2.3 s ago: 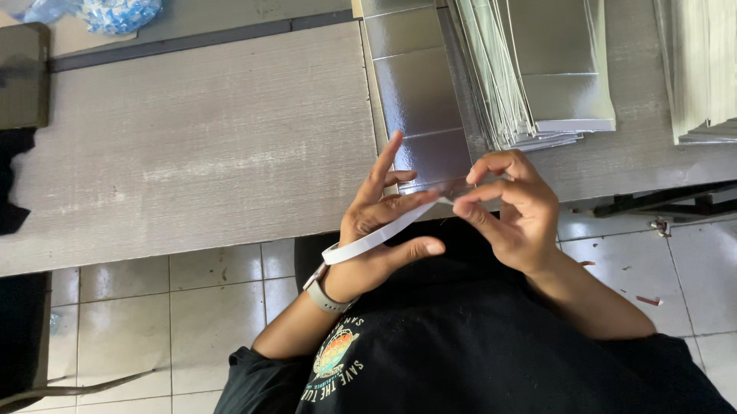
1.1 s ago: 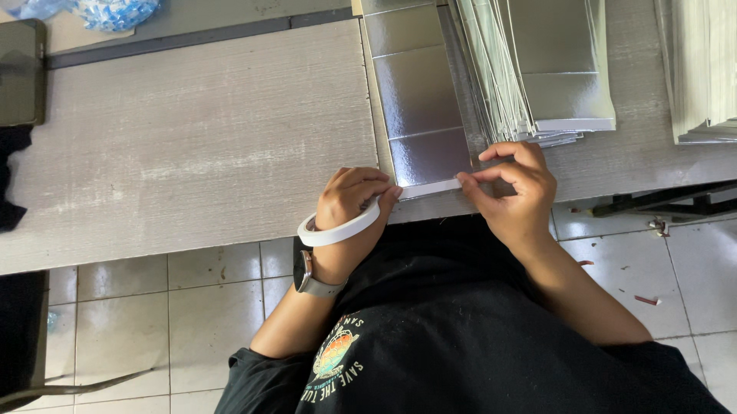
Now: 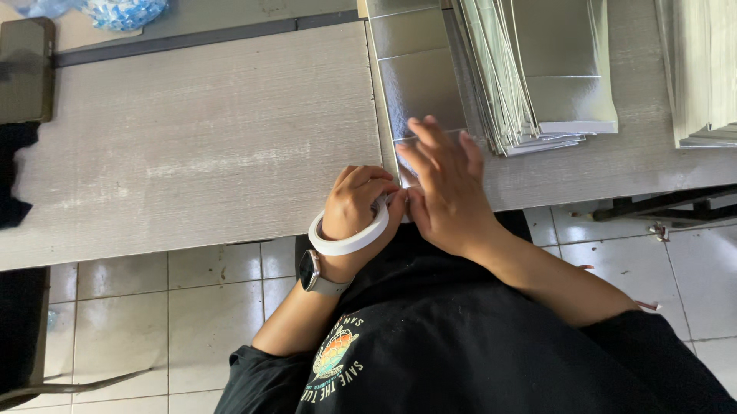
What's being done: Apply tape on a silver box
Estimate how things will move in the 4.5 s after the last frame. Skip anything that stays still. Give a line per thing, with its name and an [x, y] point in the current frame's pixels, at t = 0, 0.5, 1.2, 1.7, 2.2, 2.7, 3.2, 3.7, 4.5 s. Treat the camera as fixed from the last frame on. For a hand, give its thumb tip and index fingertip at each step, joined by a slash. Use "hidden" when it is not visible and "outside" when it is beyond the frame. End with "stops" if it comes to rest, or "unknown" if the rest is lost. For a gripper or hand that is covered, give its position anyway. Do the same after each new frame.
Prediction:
white tape roll: [349, 229] [349, 244] [312, 271] [338, 254] [349, 248] [354, 249] [366, 235] [341, 223] [344, 223]
flat silver box blank: [420, 86] [420, 86] [420, 86] [420, 79] [563, 37] [560, 46] stops
left hand: [403, 190]/[395, 194] [400, 197]/[388, 206] [372, 207]/[365, 218] [404, 205]/[392, 213] [411, 207]/[401, 215] [432, 224]/[416, 209] [446, 241]/[436, 188] [407, 192]/[400, 195] [403, 190]/[398, 194]
right hand: [413, 188]/[399, 146] [408, 186]/[382, 140] [410, 184]/[399, 149] [441, 190]/[439, 172] [614, 104]/[621, 126] [585, 140]/[559, 134] [459, 206]/[463, 204] [464, 178]/[483, 189] [466, 178]/[480, 189]

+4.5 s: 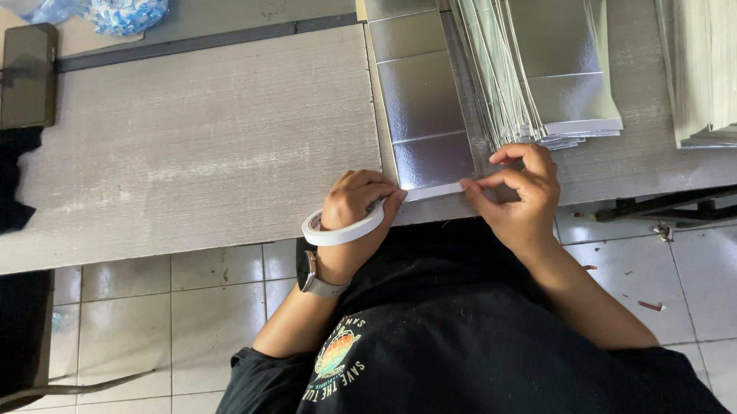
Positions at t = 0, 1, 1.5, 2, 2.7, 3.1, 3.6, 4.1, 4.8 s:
white tape roll: [343, 224] [346, 225] [344, 230] [350, 252] [322, 256] [337, 246] [343, 245] [359, 248] [353, 227]
flat silver box blank: [419, 87] [419, 87] [419, 87] [419, 87] [419, 87] [418, 82] [605, 32] [552, 44] [552, 44]
left hand: [401, 191]/[397, 195] [402, 190]/[395, 194] [394, 194]/[385, 198] [399, 200]/[386, 215] [375, 195]/[367, 207] [401, 197]/[381, 197] [407, 203]/[391, 201] [430, 218]/[419, 199] [420, 225]/[403, 164]
right hand: [465, 178]/[479, 190] [413, 190]/[389, 148] [404, 190]/[373, 147] [407, 192]/[368, 152] [418, 180]/[412, 144] [428, 205]/[430, 174] [633, 93]/[645, 104] [542, 141]/[523, 140] [473, 185]/[481, 187]

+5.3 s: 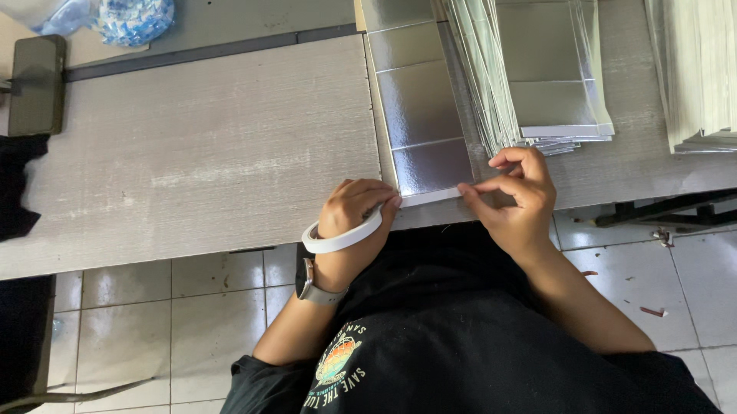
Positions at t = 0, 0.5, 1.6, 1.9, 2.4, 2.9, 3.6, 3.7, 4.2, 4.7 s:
white tape roll: [342, 231] [342, 232] [344, 234] [344, 233] [342, 235] [325, 281] [329, 266] [330, 267] [339, 261] [360, 259]
flat silver box blank: [417, 92] [417, 92] [417, 92] [417, 92] [417, 92] [417, 92] [413, 86] [430, 45] [543, 51] [548, 58]
left hand: [401, 199]/[397, 199] [398, 197]/[394, 199] [396, 198]/[393, 201] [397, 197]/[393, 199] [396, 203]/[386, 200] [378, 211]/[370, 222] [389, 206]/[381, 219] [390, 209]/[380, 220] [407, 219]/[399, 217] [437, 232]/[426, 215]
right hand: [460, 183]/[478, 192] [458, 181]/[474, 191] [471, 176]/[512, 193] [447, 185]/[451, 156] [405, 192]/[369, 156] [405, 193]/[361, 158] [434, 194]/[429, 174] [482, 136]/[487, 140] [574, 132]/[551, 111] [445, 214]/[453, 207]

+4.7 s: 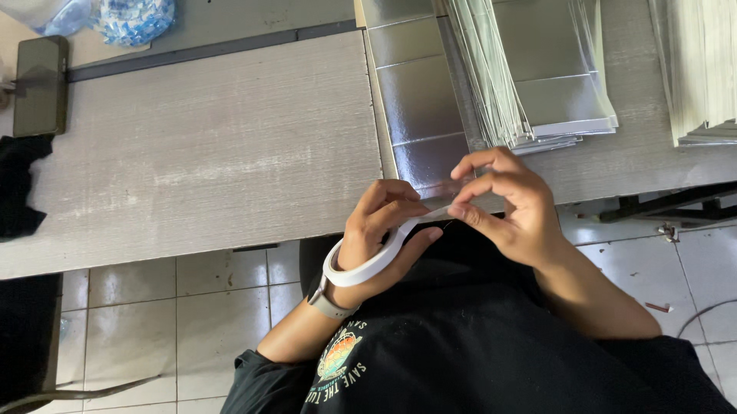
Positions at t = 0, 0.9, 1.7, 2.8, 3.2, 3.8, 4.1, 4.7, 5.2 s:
white tape roll: [362, 255] [340, 227] [343, 230] [348, 233] [350, 253] [335, 263] [339, 259] [350, 253] [363, 241]
flat silver box blank: [418, 91] [418, 91] [418, 91] [418, 91] [418, 91] [416, 91] [434, 46] [560, 43] [564, 48]
left hand: [439, 228]/[427, 211] [397, 195]/[394, 194] [395, 193]/[392, 195] [398, 193]/[391, 198] [396, 199]/[383, 213] [397, 206]/[383, 218] [400, 205]/[387, 218] [420, 217]/[406, 206] [430, 226]/[427, 199]
right hand: [448, 210]/[455, 203] [469, 178]/[481, 185] [467, 177]/[480, 184] [408, 191]/[378, 149] [411, 191]/[373, 149] [427, 208]/[421, 168] [493, 129]/[497, 125] [591, 134]/[564, 117] [450, 210]/[454, 211]

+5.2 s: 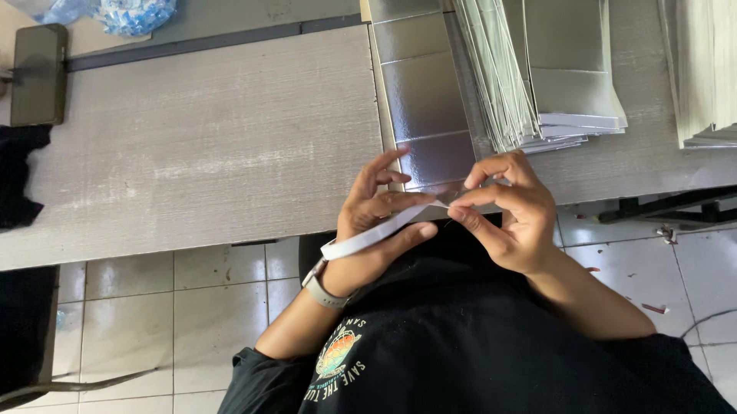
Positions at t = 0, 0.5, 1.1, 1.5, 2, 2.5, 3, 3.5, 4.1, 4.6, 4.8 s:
white tape roll: [363, 238] [345, 222] [349, 225] [350, 225] [352, 226] [351, 227] [349, 246] [340, 275] [331, 255] [343, 252] [346, 250]
flat silver box blank: [424, 85] [424, 85] [424, 85] [424, 85] [424, 85] [424, 85] [424, 85] [424, 85] [419, 82] [561, 22] [619, 24]
left hand: [431, 223]/[428, 196] [408, 191]/[403, 191] [405, 190]/[398, 194] [404, 190]/[398, 194] [404, 190]/[398, 193] [404, 196]/[397, 195] [396, 198]/[386, 206] [397, 210]/[384, 223] [388, 196]/[378, 207] [398, 203]/[395, 209] [404, 203]/[397, 207]
right hand: [451, 208]/[455, 208] [470, 171]/[485, 183] [468, 173]/[483, 183] [468, 173]/[482, 182] [488, 163]/[513, 171] [407, 190]/[379, 147] [408, 185]/[377, 147] [408, 190]/[376, 150] [429, 205]/[425, 170] [623, 83]/[642, 53] [651, 90]/[646, 68]

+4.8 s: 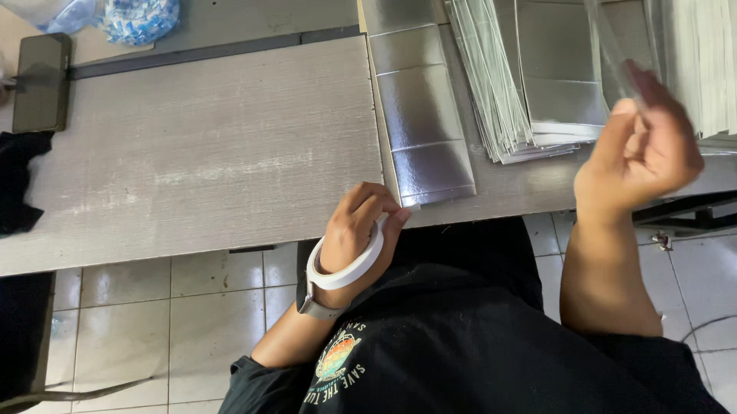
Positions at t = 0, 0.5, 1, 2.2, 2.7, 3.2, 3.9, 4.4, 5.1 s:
white tape roll: [346, 255] [363, 255] [354, 233] [346, 231] [347, 232] [349, 233] [343, 234] [312, 275] [343, 260]
flat silver box blank: [607, 40] [533, 55] stops
left hand: [402, 209]/[396, 213] [442, 229]/[431, 210] [424, 224]/[403, 169] [405, 197]/[399, 200] [402, 197]/[398, 201] [404, 195]/[397, 200] [392, 200]/[386, 202] [371, 208]/[366, 217] [405, 209]/[397, 218]
right hand: [639, 102]/[634, 81] [455, 210]/[460, 192] [467, 193]/[479, 198] [459, 184]/[475, 193] [460, 185]/[477, 195] [475, 175]/[485, 164] [405, 194]/[371, 157] [404, 194]/[387, 154] [436, 204]/[431, 167]

